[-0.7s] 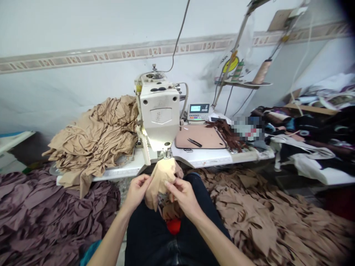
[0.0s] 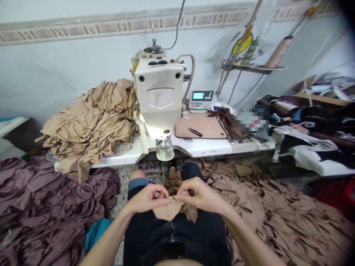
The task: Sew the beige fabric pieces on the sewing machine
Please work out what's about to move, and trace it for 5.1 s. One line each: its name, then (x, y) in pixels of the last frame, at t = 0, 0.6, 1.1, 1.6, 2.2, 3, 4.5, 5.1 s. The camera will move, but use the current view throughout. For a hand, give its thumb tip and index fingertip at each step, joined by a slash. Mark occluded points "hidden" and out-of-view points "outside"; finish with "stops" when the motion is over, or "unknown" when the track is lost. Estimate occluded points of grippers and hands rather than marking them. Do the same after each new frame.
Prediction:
beige fabric piece: (173, 209) (168, 190) (166, 174) (169, 166) (179, 177) (235, 195) hidden hidden
beige fabric piece: hidden hidden hidden hidden hidden (146, 160) (164, 181) (167, 164)
left hand: (171, 200)/(167, 203) (160, 177)/(165, 177) (159, 158)/(158, 163) (160, 145)/(154, 146) (123, 148)/(125, 146) (152, 166)/(151, 169) (158, 163)/(162, 166) (159, 147)/(153, 149)
right hand: (174, 198)/(177, 202) (174, 175)/(175, 182) (173, 155)/(174, 160) (177, 146)/(177, 151) (197, 172)/(197, 180) (230, 165)/(233, 167) (170, 160)/(173, 166) (174, 145)/(178, 154)

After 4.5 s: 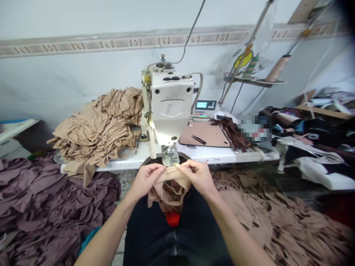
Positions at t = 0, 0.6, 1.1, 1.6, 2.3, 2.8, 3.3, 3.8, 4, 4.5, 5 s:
beige fabric piece: (170, 186) (173, 170) (170, 174) (160, 172) (171, 227) (177, 200) (178, 193) (175, 180) (175, 176) (179, 192) (179, 188)
left hand: (165, 169)/(168, 172) (166, 153)/(160, 154) (158, 162)/(157, 166) (154, 164)/(152, 170) (175, 199)/(170, 211) (169, 188)/(170, 183) (165, 177)/(169, 181) (163, 161)/(159, 159) (163, 159)/(162, 157) (163, 176)/(168, 175) (163, 170)/(166, 172)
right hand: (177, 165)/(179, 172) (181, 152)/(184, 160) (186, 162)/(186, 167) (162, 175)/(158, 178) (167, 212)/(167, 220) (179, 185)/(181, 189) (183, 172)/(182, 178) (180, 157)/(182, 163) (182, 154)/(182, 161) (186, 172)/(185, 178) (184, 165)/(183, 171)

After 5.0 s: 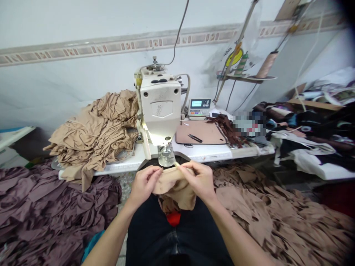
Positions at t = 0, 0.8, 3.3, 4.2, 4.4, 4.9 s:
beige fabric piece: (175, 188) (175, 171) hidden hidden hidden hidden
beige fabric piece: hidden hidden (81, 134) (164, 183) (163, 184) (172, 207)
left hand: (159, 171)/(163, 173) (164, 151)/(158, 151) (89, 147)/(92, 146) (160, 187)/(163, 178) (160, 188)/(164, 178) (170, 201)/(168, 208)
right hand: (179, 165)/(179, 171) (180, 151)/(181, 156) (178, 201)/(185, 209) (161, 191)/(162, 184) (160, 187)/(162, 186) (171, 197)/(173, 200)

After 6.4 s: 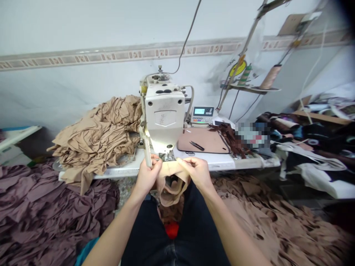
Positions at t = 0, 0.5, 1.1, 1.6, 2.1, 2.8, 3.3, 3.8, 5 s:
beige fabric piece: (170, 181) (168, 185) (161, 186) (179, 240) (174, 209) (173, 189) (178, 180) (185, 196) hidden
left hand: (162, 160)/(159, 161) (155, 170)/(155, 179) (155, 181)/(153, 190) (178, 221)/(174, 222) (164, 194)/(168, 192) (163, 169)/(158, 172) (163, 159)/(159, 158) (124, 166)/(123, 164) (119, 169)/(115, 164)
right hand: (179, 160)/(181, 166) (184, 169)/(184, 173) (166, 186)/(169, 196) (174, 223)/(183, 223) (177, 192)/(180, 201) (178, 167)/(180, 174) (181, 163)/(182, 168) (205, 192)/(207, 201) (148, 218)/(150, 205)

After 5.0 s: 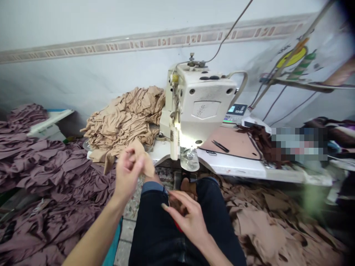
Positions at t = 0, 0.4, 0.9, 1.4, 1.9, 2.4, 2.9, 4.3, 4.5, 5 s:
beige fabric piece: (141, 158) (166, 201) (199, 214) (192, 211) (185, 203) (187, 190) (187, 187) (180, 174) (182, 196) (191, 224)
left hand: (144, 156)/(139, 151) (159, 180)/(154, 174) (187, 212)/(186, 208) (188, 203)/(185, 210) (181, 188)/(185, 184) (181, 172)/(184, 178) (186, 160)/(179, 160) (174, 168)/(172, 173) (175, 181)/(171, 186) (190, 207)/(185, 211)
right hand: (166, 207)/(167, 196) (167, 205)/(171, 210) (195, 202)/(192, 200) (195, 208)/(198, 209) (195, 188)/(197, 196) (199, 172)/(198, 178) (201, 163)/(200, 168) (180, 180)/(177, 178) (183, 191)/(190, 204) (194, 209)/(196, 216)

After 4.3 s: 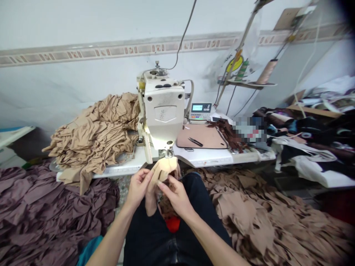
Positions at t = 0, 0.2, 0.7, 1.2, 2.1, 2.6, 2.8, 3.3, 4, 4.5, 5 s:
beige fabric piece: (161, 177) (165, 198) (175, 224) (172, 196) (172, 175) (187, 193) (186, 188) (233, 208) hidden hidden hidden
beige fabric piece: hidden hidden hidden hidden hidden hidden (83, 141) (91, 147) (173, 212) (177, 211) (168, 202)
left hand: (154, 173)/(154, 178) (157, 185)/(155, 191) (173, 207)/(170, 213) (162, 180)/(166, 183) (162, 155)/(158, 154) (119, 164)/(119, 162) (85, 152)/(85, 146) (102, 160)/(100, 162) (163, 210)/(163, 214) (171, 204)/(168, 210) (158, 188)/(164, 189)
right hand: (159, 183)/(158, 182) (164, 193)/(173, 204) (176, 208)/(180, 214) (177, 178)/(178, 186) (179, 157)/(179, 160) (202, 187)/(202, 194) (201, 183)/(204, 193) (234, 175)/(237, 177) (166, 213)/(165, 204) (178, 200)/(179, 206) (178, 185)/(180, 194)

